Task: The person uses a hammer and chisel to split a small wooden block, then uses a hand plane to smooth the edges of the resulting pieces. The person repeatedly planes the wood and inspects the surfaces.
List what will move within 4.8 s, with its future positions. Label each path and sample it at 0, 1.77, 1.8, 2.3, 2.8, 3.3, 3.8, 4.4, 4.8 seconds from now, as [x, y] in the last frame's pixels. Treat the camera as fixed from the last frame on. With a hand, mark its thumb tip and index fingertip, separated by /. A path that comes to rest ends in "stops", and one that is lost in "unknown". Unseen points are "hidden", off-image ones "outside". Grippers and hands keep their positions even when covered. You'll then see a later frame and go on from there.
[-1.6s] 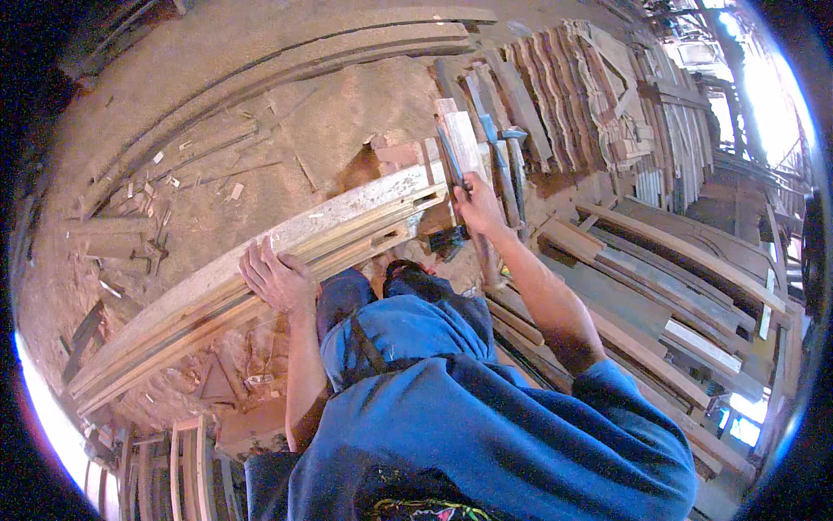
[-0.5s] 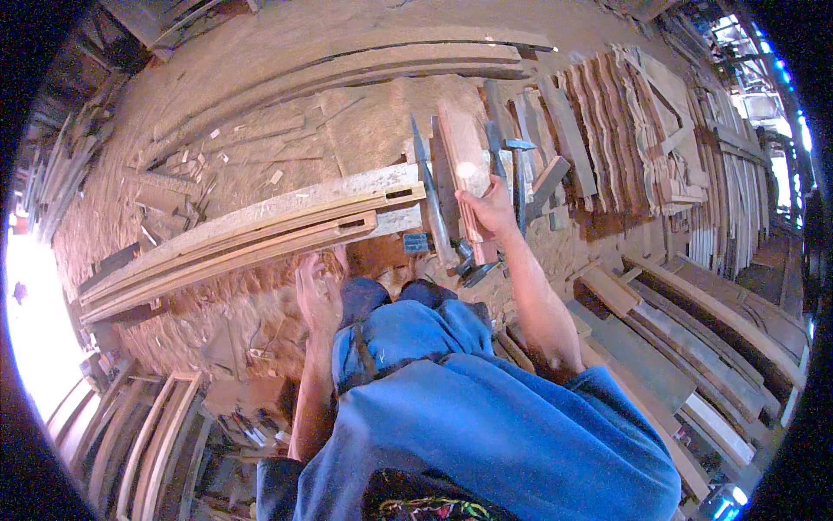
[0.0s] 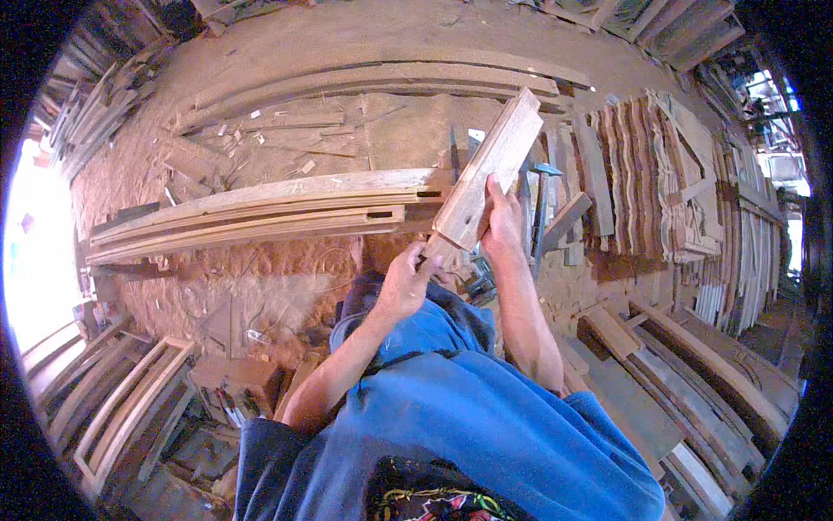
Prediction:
short wooden block with tenons: [487, 172] [436, 188] [429, 187] [383, 190] [386, 172] [380, 193] [377, 194] [370, 171] [363, 186]
left hand: [440, 255]/[437, 251] [350, 267]/[352, 264] [350, 262]/[351, 257] [386, 212]/[371, 183] [385, 215]/[379, 195] [381, 225]/[380, 210] [379, 225]/[384, 213] [379, 225]/[375, 210] [379, 222]/[376, 206]
right hand: [488, 176]/[488, 171] [419, 215]/[423, 191] [415, 216]/[418, 192] [388, 219]/[384, 193] [396, 220]/[404, 194] [400, 234]/[403, 206] [412, 225]/[401, 199] [468, 235]/[470, 224] [450, 237]/[453, 224]

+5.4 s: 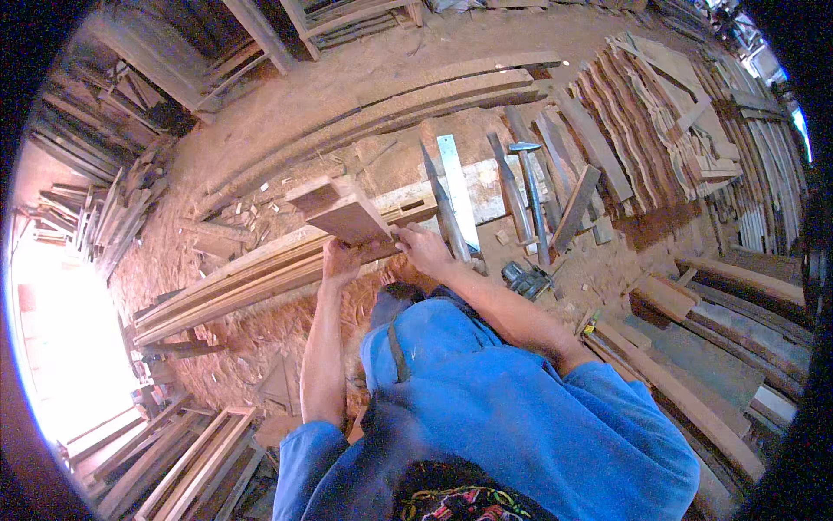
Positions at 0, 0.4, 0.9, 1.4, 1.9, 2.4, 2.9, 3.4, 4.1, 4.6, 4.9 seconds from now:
short wooden block with tenons: [346, 215] [324, 183] [441, 133] [447, 135] [464, 132] [499, 150] [505, 161] [507, 161] [508, 163] [514, 149] [505, 159]
wide chisel with wooden handle: [509, 189] [509, 189] [506, 181] [504, 174] [582, 148] [653, 35] [632, 4] [610, 2] outside outside outside
left hand: [374, 242]/[364, 229] [360, 221]/[359, 207] [432, 182]/[420, 144] [455, 146]/[439, 122] [472, 140]/[456, 118] [500, 163]/[488, 135] [506, 178]/[496, 145] [490, 158]/[495, 143] [501, 174]/[490, 140] [507, 173]/[500, 131] [505, 178]/[494, 141]
right hand: [399, 247]/[395, 228] [408, 251]/[411, 205] [475, 166]/[472, 133] [502, 199]/[514, 183] [591, 142]/[565, 118] [635, 39]/[649, 42] outside outside outside outside outside

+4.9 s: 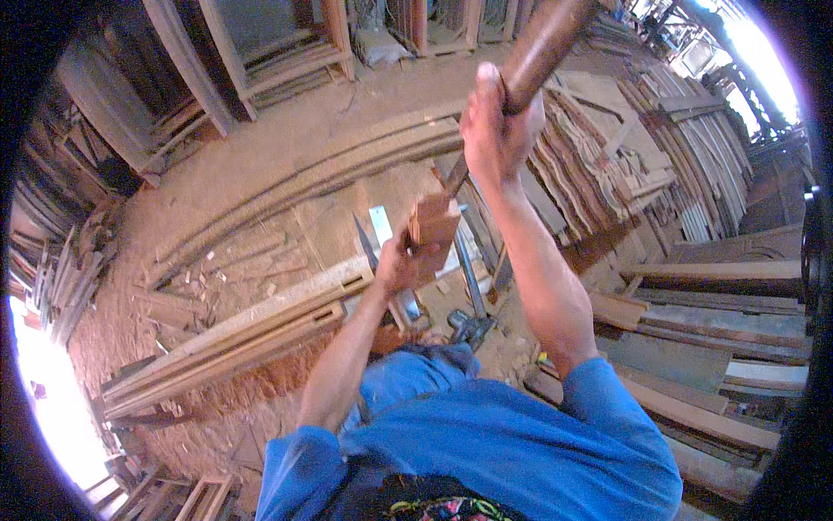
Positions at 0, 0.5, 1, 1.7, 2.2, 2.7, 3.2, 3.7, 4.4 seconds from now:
short wooden block with tenons: [432, 232] [431, 231] [426, 231] [430, 232] [430, 232] [432, 217] [429, 220] [406, 230] [277, 309]
wide chisel with wooden handle: [514, 94] [495, 116] [519, 99] [508, 98] [504, 94] [506, 75] [491, 102] [563, 129] [431, 259]
left hand: [434, 251]/[421, 216] [431, 249]/[415, 217] [427, 250]/[418, 217] [431, 249]/[418, 220] [434, 248]/[422, 217] [429, 242]/[416, 208] [431, 245]/[418, 216] [411, 243]/[396, 216] [241, 296]/[235, 284]
right hand: [475, 59]/[489, 81] [454, 102]/[466, 116] [482, 74]/[488, 98] [471, 70]/[477, 95] [473, 62]/[480, 90] [463, 57]/[473, 57] [452, 88]/[465, 90] [518, 130]/[524, 126] [437, 266]/[423, 262]

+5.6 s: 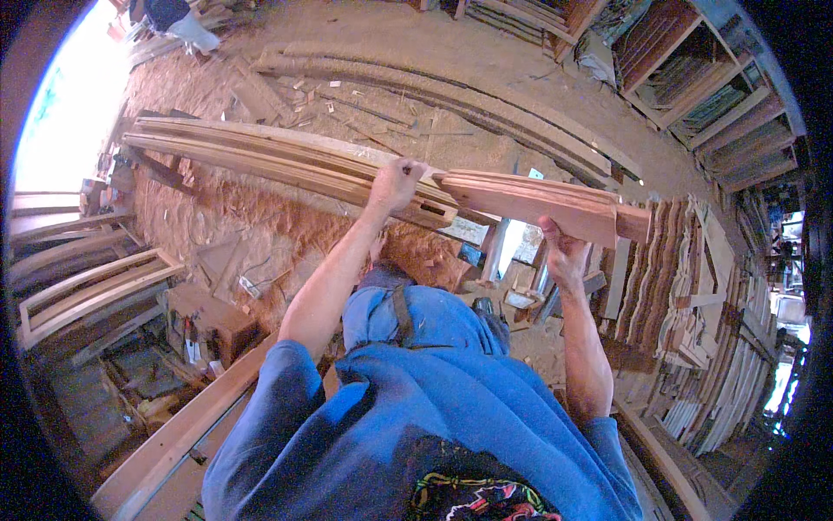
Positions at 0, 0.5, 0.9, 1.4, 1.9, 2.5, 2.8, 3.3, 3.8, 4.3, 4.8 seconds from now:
short wooden block with tenons: [540, 204] [514, 205] [461, 169] [440, 178] [421, 171] [442, 174] [466, 172] [474, 176] stops
metal hammer: [630, 274] [630, 274] [630, 274] [630, 274] [578, 258] [554, 291] [472, 259] [454, 255] [467, 257] [459, 254] [501, 274]
left hand: [426, 168]/[421, 172] [410, 200]/[413, 197] [442, 209]/[449, 183] [433, 208]/[439, 196] [427, 218]/[429, 200] [437, 211]/[442, 184] [448, 200]/[456, 181] [448, 206]/[454, 190] [446, 204]/[450, 191] [446, 205]/[451, 188] [435, 218]/[437, 197]
right hand: [541, 223]/[559, 198] [513, 219]/[527, 195] [453, 204]/[470, 184] [515, 237]/[522, 235] [556, 269]/[569, 271] [525, 304]/[522, 296] [475, 272]/[463, 267] [465, 271]/[454, 268] [470, 270]/[460, 267] [464, 269]/[453, 265] [499, 294]/[488, 285]

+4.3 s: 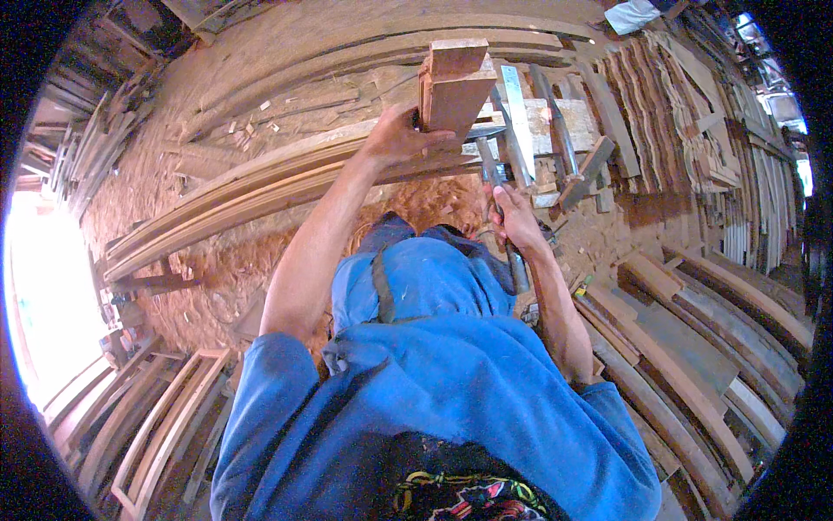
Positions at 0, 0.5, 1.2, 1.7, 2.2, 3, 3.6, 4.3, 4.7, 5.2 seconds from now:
short wooden block with tenons: [457, 92] [454, 100] [409, 116] [387, 148] [387, 155] [409, 151] [425, 142] [456, 134] [465, 133] [479, 136]
narrow long-bladed chisel: [510, 137] [510, 137] [510, 137] [510, 137] [505, 119] [547, 127] stops
metal hammer: [492, 172] [541, 170] [591, 136] [585, 129] stops
steel try square: [519, 120] [519, 120] [519, 120] [519, 120] [519, 120] [519, 120] [515, 125] [598, 186] [530, 196] [499, 189]
left hand: [449, 135]/[441, 118] [441, 155]/[431, 136] [445, 157]/[435, 136] [429, 176]/[420, 158] [431, 175]/[423, 158] [434, 175]/[426, 155] [435, 169]/[432, 141] [434, 165]/[438, 147] [430, 171]/[434, 152] [433, 171]/[440, 148]
right hand: [497, 188]/[484, 191] [544, 193]/[528, 191] [580, 149]/[584, 146] [579, 141]/[588, 133] [505, 175]/[517, 146] [546, 175]/[560, 151] [508, 171]/[521, 164] [556, 203]/[554, 185] [466, 193]/[473, 193] [455, 188]/[463, 194]

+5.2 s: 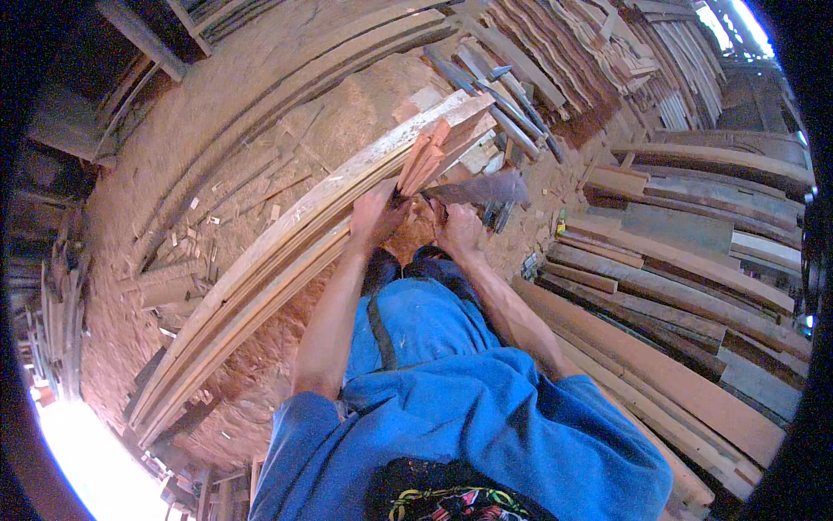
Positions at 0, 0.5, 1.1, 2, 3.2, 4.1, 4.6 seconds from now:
short wooden block with tenons: [436, 150] [454, 145] [463, 151] [449, 162] [606, 13] [452, 123] [453, 127]
steel try square: [475, 190] [471, 177] [470, 183] [507, 136] [431, 65] stops
long grooved wooden rail with mortise: [264, 300] [264, 300] [264, 300] [264, 300] [259, 318] [285, 288] [265, 310]
left hand: [408, 203]/[404, 178] [410, 200]/[406, 179] [411, 202]/[407, 179] [411, 205]/[404, 184] [404, 205]/[389, 184] [404, 210]/[389, 186] [370, 233]/[356, 214]
right hand: [432, 207]/[440, 208] [429, 209]/[436, 209] [430, 208]/[444, 219] [478, 190]/[490, 189] [580, 39]/[575, 28] [486, 130]/[488, 118] [518, 119]/[519, 104]

